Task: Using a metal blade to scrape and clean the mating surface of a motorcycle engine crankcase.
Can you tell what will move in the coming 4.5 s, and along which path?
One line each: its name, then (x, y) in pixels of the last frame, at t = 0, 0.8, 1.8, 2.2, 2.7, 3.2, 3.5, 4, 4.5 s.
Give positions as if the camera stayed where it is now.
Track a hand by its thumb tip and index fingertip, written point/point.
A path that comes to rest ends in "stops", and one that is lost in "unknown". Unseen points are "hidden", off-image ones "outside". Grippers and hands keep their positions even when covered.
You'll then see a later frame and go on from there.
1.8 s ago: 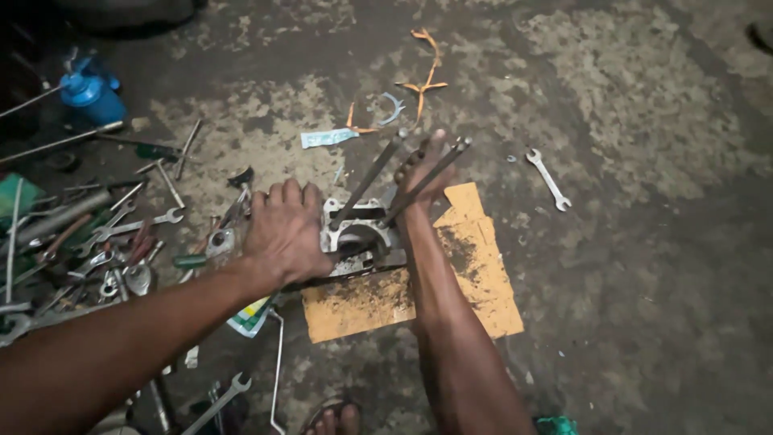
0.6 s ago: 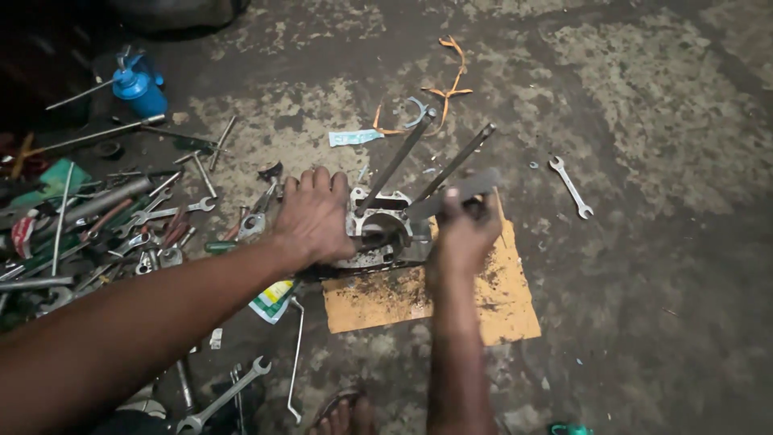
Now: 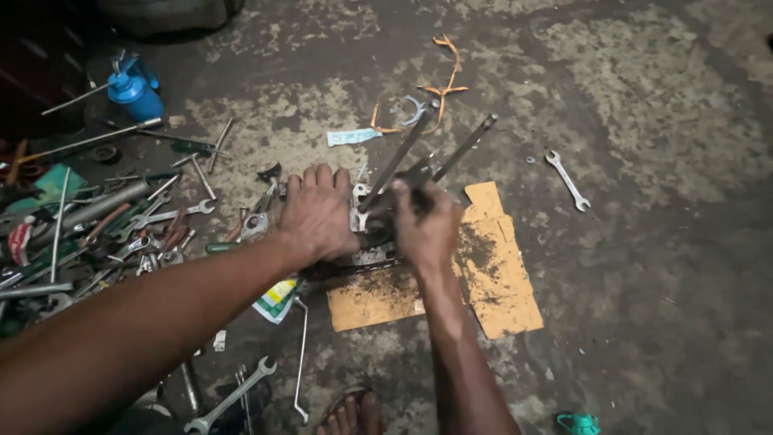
metal engine crankcase with long studs: (370, 234) (370, 229) (366, 233) (369, 227) (363, 228) (362, 226) (358, 224) (354, 224) (352, 230)
flat metal scraper blade: (401, 187) (416, 196) (412, 208) (364, 231) (361, 218) (359, 213) (362, 204) (525, 181) (366, 213)
left hand: (346, 240)/(336, 173) (348, 243)/(337, 180) (363, 245)/(339, 180) (364, 239)/(339, 183) (352, 223)/(343, 182) (349, 222)/(345, 181) (347, 216)/(345, 188) (352, 247)/(332, 178) (354, 237)/(346, 179)
right hand: (398, 183)/(400, 183) (419, 189)/(421, 184) (411, 205)/(410, 200) (368, 242)/(366, 230) (369, 240)/(365, 220) (359, 221)/(362, 214) (366, 208)/(372, 212) (508, 186)/(515, 179) (371, 229)/(362, 195)

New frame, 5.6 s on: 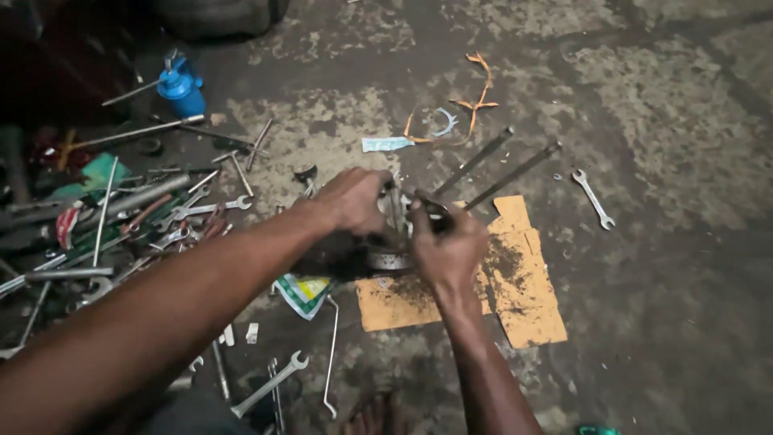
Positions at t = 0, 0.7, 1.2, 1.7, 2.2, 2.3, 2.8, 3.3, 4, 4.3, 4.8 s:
flat metal scraper blade: (425, 210) (424, 226) (409, 216) (404, 218) (395, 215) (403, 223) (401, 228) (399, 226) stops
left hand: (379, 234)/(382, 195) (398, 254)/(383, 198) (388, 232)/(387, 204) (390, 230)/(391, 202) (392, 232)/(391, 200) (394, 239)/(393, 197) (397, 226)/(390, 198) (389, 237)/(387, 202) (387, 237)/(387, 205) (388, 243)/(384, 208) (391, 231)/(382, 211)
right hand: (406, 208)/(416, 194) (416, 246)/(415, 224) (401, 222)/(406, 217) (405, 215)/(410, 227) (403, 222)/(406, 217) (404, 224)/(410, 227) (405, 232)/(403, 227) (399, 234)/(402, 232) (401, 235)/(401, 227) (399, 237)/(394, 218) (397, 228)/(405, 223)

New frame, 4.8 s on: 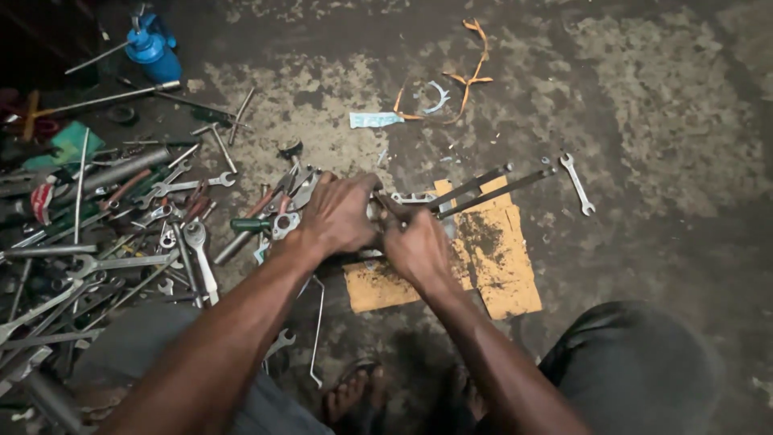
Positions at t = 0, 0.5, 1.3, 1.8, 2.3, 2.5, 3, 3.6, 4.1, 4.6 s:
flat metal scraper blade: (385, 209) (373, 209) (376, 210) (375, 207) (377, 213) (378, 211) (381, 210) (378, 210) (385, 210) (385, 232)
left hand: (380, 219)/(372, 198) (359, 230)/(355, 182) (367, 224)/(362, 188) (368, 243)/(359, 184) (353, 228)/(358, 180) (344, 231)/(355, 185) (361, 226)/(361, 188) (365, 222)/(361, 195) (364, 220)/(362, 193) (364, 233)/(359, 188)
right hand: (386, 217)/(393, 210) (382, 204)/(372, 215) (386, 205)/(379, 216) (384, 201)/(376, 213) (385, 206)/(382, 211) (387, 205)/(377, 214) (391, 199)/(384, 212) (381, 203)/(390, 209) (380, 212)/(382, 214) (384, 255)/(396, 247)

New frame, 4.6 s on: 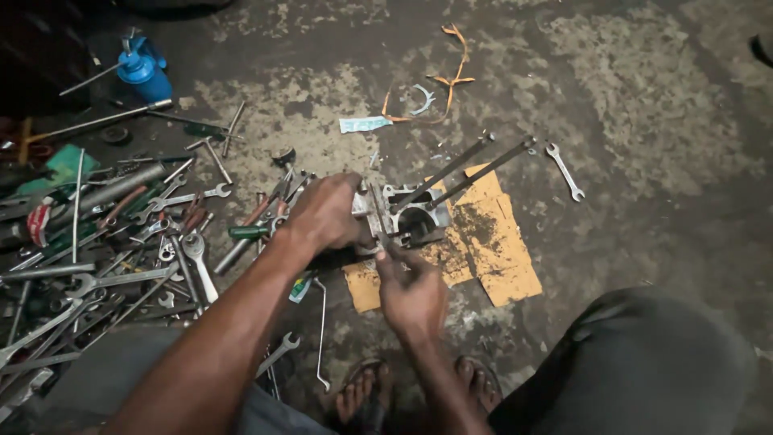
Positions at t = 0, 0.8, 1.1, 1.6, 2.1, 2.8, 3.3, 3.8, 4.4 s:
metal engine crankcase with long studs: (377, 220) (373, 221) (370, 220) (376, 217) (377, 213) (424, 216) (416, 190) (414, 186) (414, 183)
flat metal scraper blade: (382, 232) (379, 210) (373, 225) (368, 217) (372, 220) (477, 207) (451, 190) (432, 179) (425, 178)
left hand: (361, 234)/(354, 190) (367, 228)/(356, 190) (361, 237)/(350, 187) (357, 233)/(353, 180) (361, 223)/(354, 176) (462, 202)/(404, 167) (409, 134)/(391, 158) stops
right hand: (383, 253)/(394, 245) (378, 219)/(379, 211) (372, 241)/(375, 227) (362, 230)/(369, 227) (366, 226)/(372, 225) (481, 220)/(488, 208) (449, 193)/(450, 184) (436, 183)/(434, 177) (435, 189)/(437, 183)

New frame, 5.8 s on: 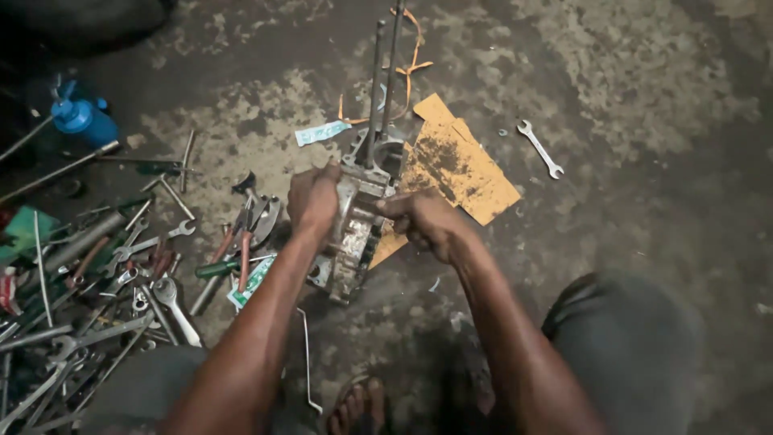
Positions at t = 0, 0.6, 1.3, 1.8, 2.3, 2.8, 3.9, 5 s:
flat metal scraper blade: (374, 207) (372, 211) (372, 217) (370, 220) (374, 215) (371, 217) (378, 210) (381, 248)
right hand: (383, 208)/(382, 212) (378, 208)/(390, 208) (378, 216)/(389, 216) (377, 217)/(384, 211) (382, 212)/(388, 213) (380, 216)/(388, 208) (390, 217)/(392, 216) (373, 245)/(382, 251)

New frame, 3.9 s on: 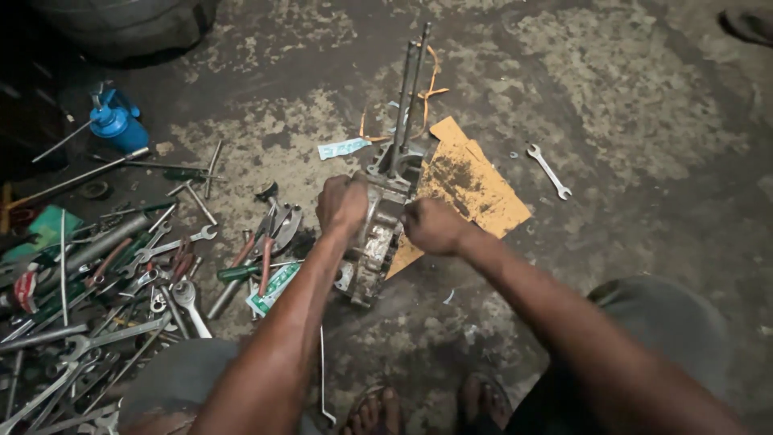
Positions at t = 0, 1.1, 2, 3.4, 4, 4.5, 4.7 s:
flat metal scraper blade: (396, 211) (400, 247) (389, 238) (387, 256) hidden hidden hidden
right hand: (408, 218)/(409, 218) (393, 244)/(400, 250) (391, 238)/(401, 238) (389, 265)/(398, 272) (377, 274)/(380, 285) (377, 272)/(381, 278) (380, 258)/(380, 261)

